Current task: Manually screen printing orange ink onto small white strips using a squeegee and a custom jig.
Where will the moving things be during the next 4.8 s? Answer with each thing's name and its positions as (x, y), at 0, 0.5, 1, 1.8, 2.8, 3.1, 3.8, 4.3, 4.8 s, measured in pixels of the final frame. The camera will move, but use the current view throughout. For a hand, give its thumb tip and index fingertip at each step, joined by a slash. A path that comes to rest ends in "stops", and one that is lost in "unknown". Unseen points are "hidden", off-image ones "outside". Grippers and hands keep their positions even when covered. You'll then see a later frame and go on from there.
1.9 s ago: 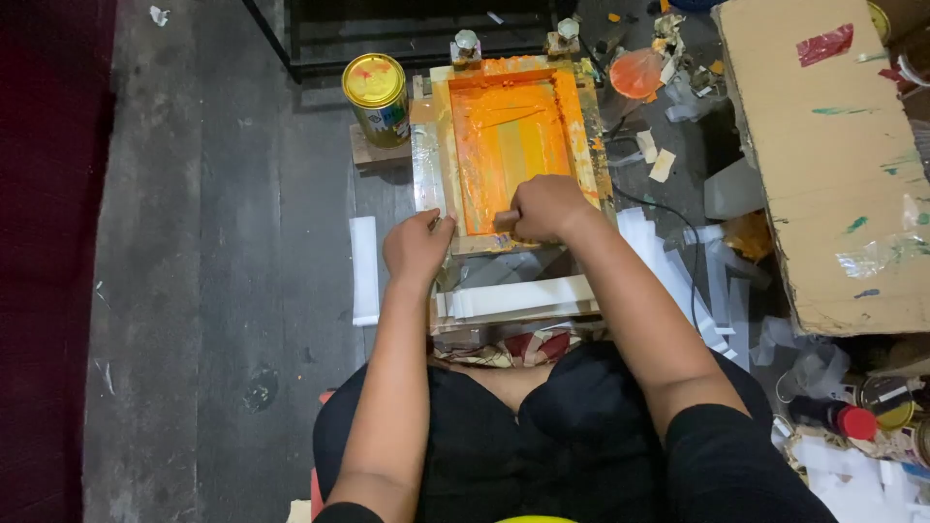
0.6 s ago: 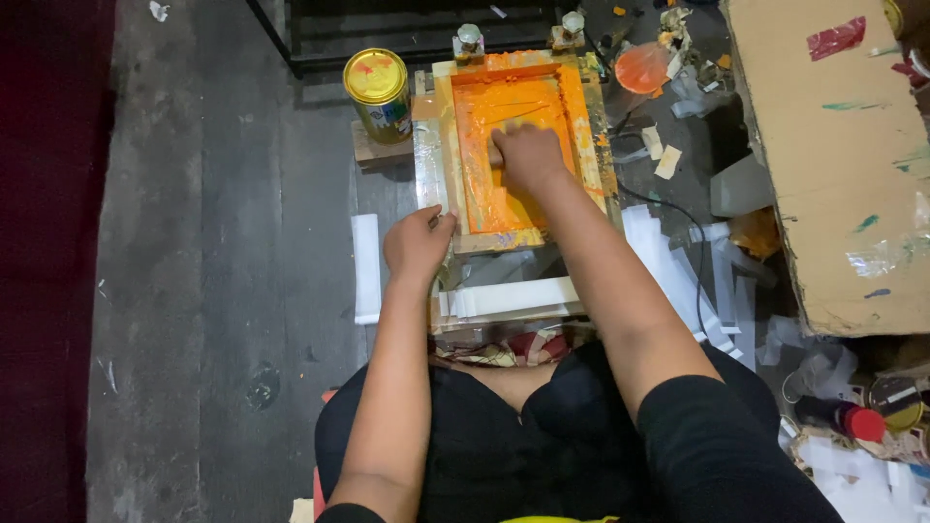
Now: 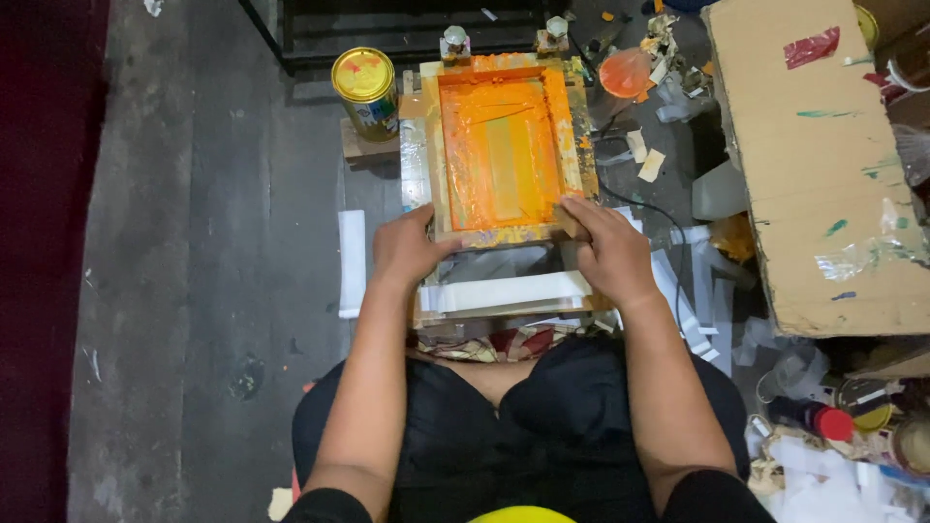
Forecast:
wooden squeegee: (578, 221) (575, 208) (577, 212) (604, 162) (599, 169) (591, 181) (577, 211) (587, 206) (587, 206)
orange-inked wooden screen frame: (501, 153) (501, 153) (508, 150) (517, 127) (516, 130) (514, 133) (506, 150) stops
translucent white strip: hidden hidden hidden (512, 229) (512, 233) (523, 243) (530, 249) (536, 250) (535, 236)
left hand: (464, 242)/(431, 211) (452, 260)/(430, 201) (457, 256)/(435, 207) (495, 249)/(488, 232) (501, 266)/(506, 261) (481, 258)/(499, 254) (444, 237)/(444, 235) (461, 236)/(456, 228) (475, 244)/(467, 231)
right hand: (588, 244)/(563, 201) (571, 230)/(548, 195) (560, 247)/(550, 188) (565, 200)/(592, 161) (561, 206)/(587, 165) (561, 219)/(579, 174) (552, 238)/(548, 198) (495, 274)/(492, 223) (507, 232)/(501, 226)

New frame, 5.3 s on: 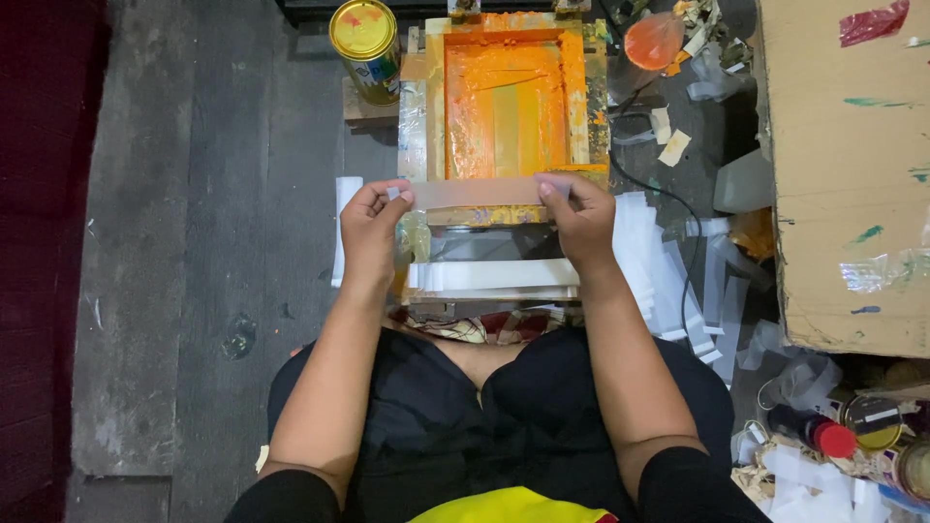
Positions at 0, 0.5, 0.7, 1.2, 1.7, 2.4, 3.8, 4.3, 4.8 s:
translucent white strip: (480, 192) (479, 186) (483, 183) (488, 182) (488, 191) (456, 209) (505, 199) (517, 211) (523, 237)
left hand: (410, 197)/(406, 183) (402, 198)/(408, 185) (405, 200)/(408, 189) (404, 213)/(408, 178) (412, 201)/(404, 181) (438, 205)/(452, 169) (427, 195)/(460, 174) (431, 195)/(463, 171) (461, 236)/(483, 221)
right hand: (544, 188)/(540, 176) (547, 183)/(541, 186) (558, 178)/(549, 182) (563, 195)/(551, 172) (550, 182)/(566, 139) (514, 201)/(521, 182) (567, 183)/(580, 159) (526, 217)/(503, 153) (476, 238)/(464, 179)

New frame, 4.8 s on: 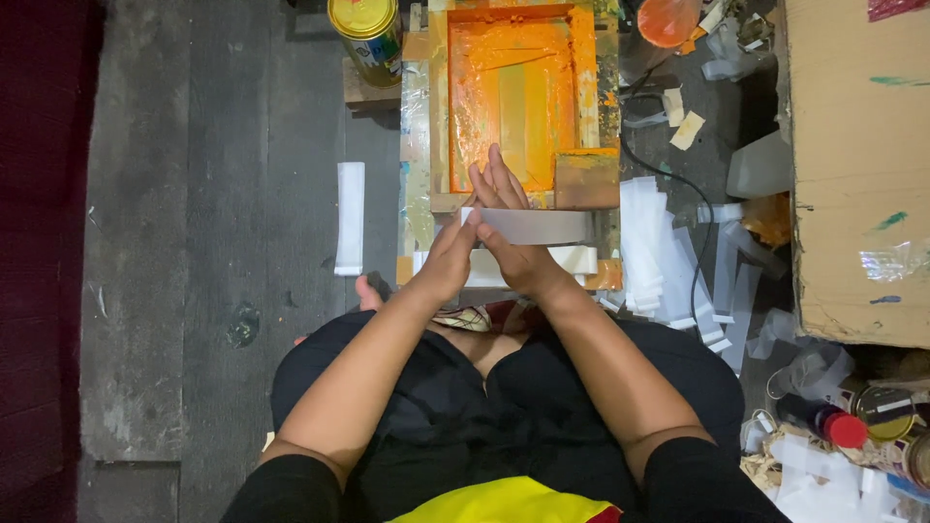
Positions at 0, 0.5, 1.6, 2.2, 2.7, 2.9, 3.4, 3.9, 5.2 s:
translucent white strip: (529, 227) (534, 221) (537, 196) (527, 194) (519, 182) (508, 177) (467, 166) (358, 190) (332, 203)
left hand: (464, 225)/(487, 210) (475, 219)/(497, 196) (452, 201)/(466, 160) (450, 199)/(482, 178) (445, 193)/(458, 197) (437, 189)/(439, 181) (380, 195)/(382, 190) (304, 235)/(315, 226) (331, 262)/(328, 253)
right hand: (480, 228)/(468, 167) (496, 216)/(472, 170) (605, 158)/(586, 107) (627, 154)/(592, 121) (611, 146)/(594, 139) (597, 145)/(590, 138) (540, 174)/(542, 167) (405, 172)/(406, 161) (355, 155)/(342, 143)

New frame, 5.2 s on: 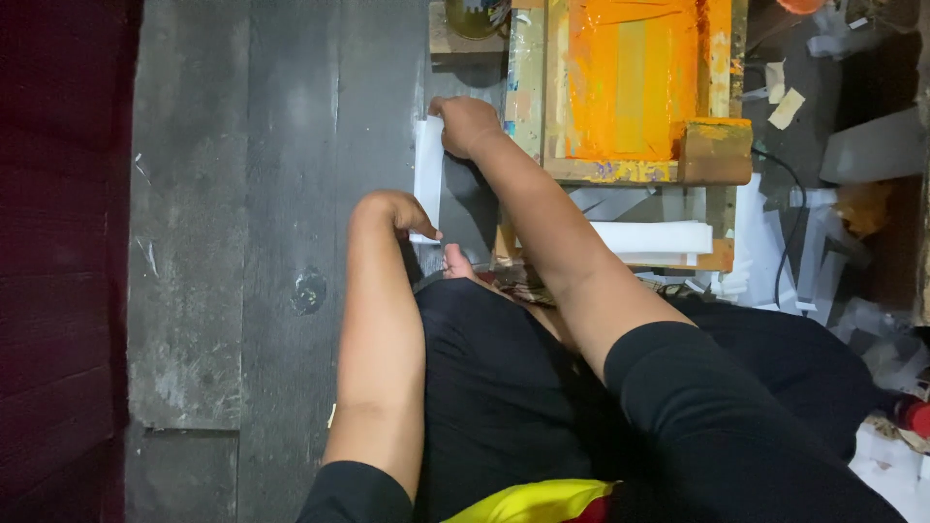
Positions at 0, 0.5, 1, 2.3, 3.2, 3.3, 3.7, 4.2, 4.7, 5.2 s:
translucent white strip: (429, 176) (427, 171) (428, 175) (434, 194) stops
stack of white strips: (632, 237) (632, 237) (632, 237) (632, 237) (633, 256) (630, 255) (610, 253) stops
left hand: (436, 240)/(420, 230) (437, 231)/(411, 225) (438, 220)/(409, 218) (603, 295)/(597, 228) (616, 285)/(606, 238) stops
right hand: (453, 124)/(436, 110) (456, 128)/(433, 106) (435, 123)/(413, 102) (705, 278)/(725, 240) (688, 267)/(693, 230) (686, 273)/(688, 232) (656, 286)/(649, 240) (664, 268)/(653, 234) stops

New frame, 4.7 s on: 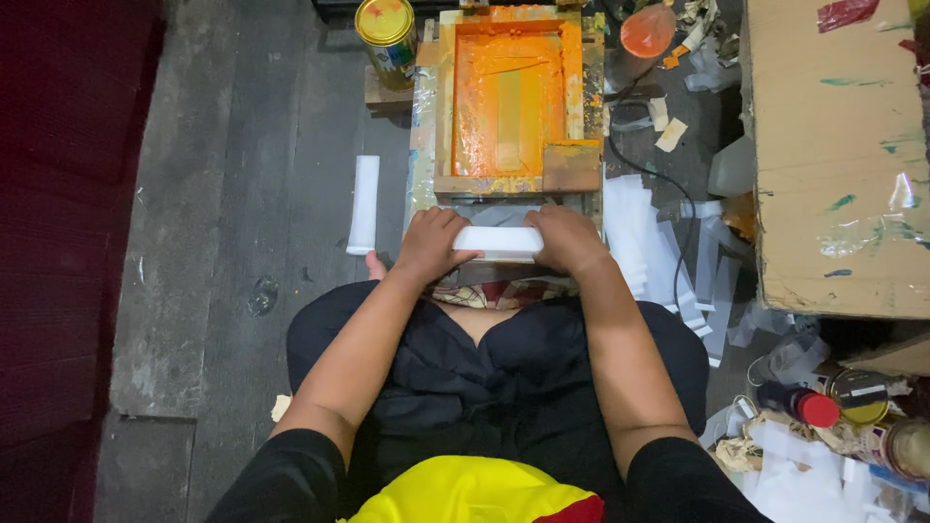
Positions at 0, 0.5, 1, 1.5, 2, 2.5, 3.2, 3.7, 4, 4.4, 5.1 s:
translucent white strip: hidden hidden hidden hidden hidden hidden (506, 211) (510, 188) (512, 181) (540, 210) (543, 201)
left hand: (481, 256)/(469, 225) (483, 257)/(470, 225) (485, 256)/(471, 221) (486, 252)/(475, 223) (486, 252)/(477, 224) (488, 250)/(477, 223) (475, 213)/(467, 171) (448, 190)/(444, 176) (446, 186)/(443, 176) (473, 203)/(467, 191) (476, 207)/(468, 190)
right hand: (539, 253)/(531, 229) (538, 254)/(531, 227) (533, 255)/(528, 224) (524, 253)/(522, 226) (523, 254)/(522, 228) (514, 259)/(508, 227) (525, 229)/(519, 195) (564, 191)/(575, 163) (550, 183)/(543, 177) (480, 214)/(485, 230) (493, 206)/(505, 200)

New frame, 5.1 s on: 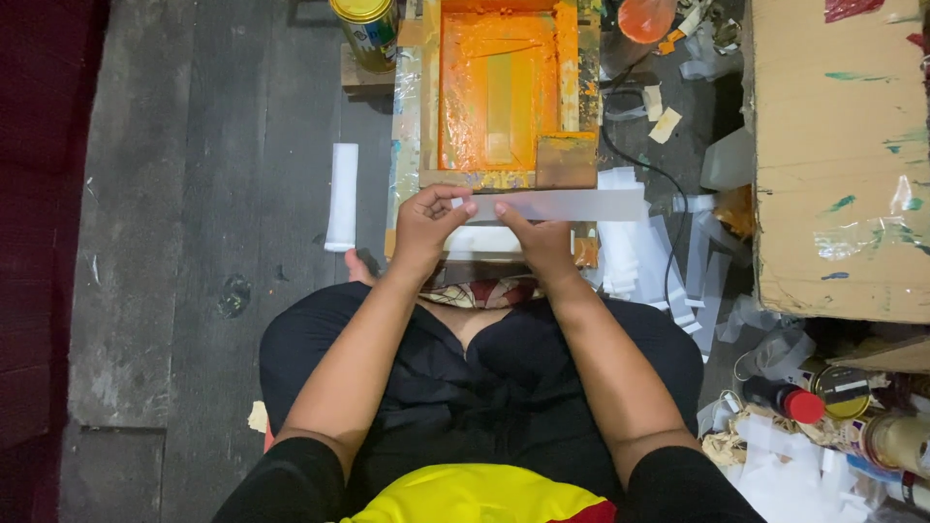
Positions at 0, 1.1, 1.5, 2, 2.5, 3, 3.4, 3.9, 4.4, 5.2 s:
translucent white strip: (548, 205) (495, 174) (494, 176) (491, 175) (472, 172) (403, 208) (401, 209) (416, 214) (461, 198) (502, 173)
left hand: (476, 210)/(466, 192) (424, 176)/(417, 162) (424, 175)/(418, 159) (421, 173)/(413, 155) (433, 184)/(438, 199) (486, 210)/(500, 182) (494, 213)/(507, 188) (487, 209)/(505, 185) (470, 186)/(488, 178) (427, 168)/(428, 168)
right hand: (494, 209)/(506, 201) (572, 169)/(574, 162) (569, 170)/(576, 159) (570, 172)/(575, 163) (557, 173)/(559, 170) (490, 222)/(493, 212) (490, 224)/(493, 212) (502, 217)/(505, 208) (542, 193)/(543, 191) (577, 175)/(580, 174)

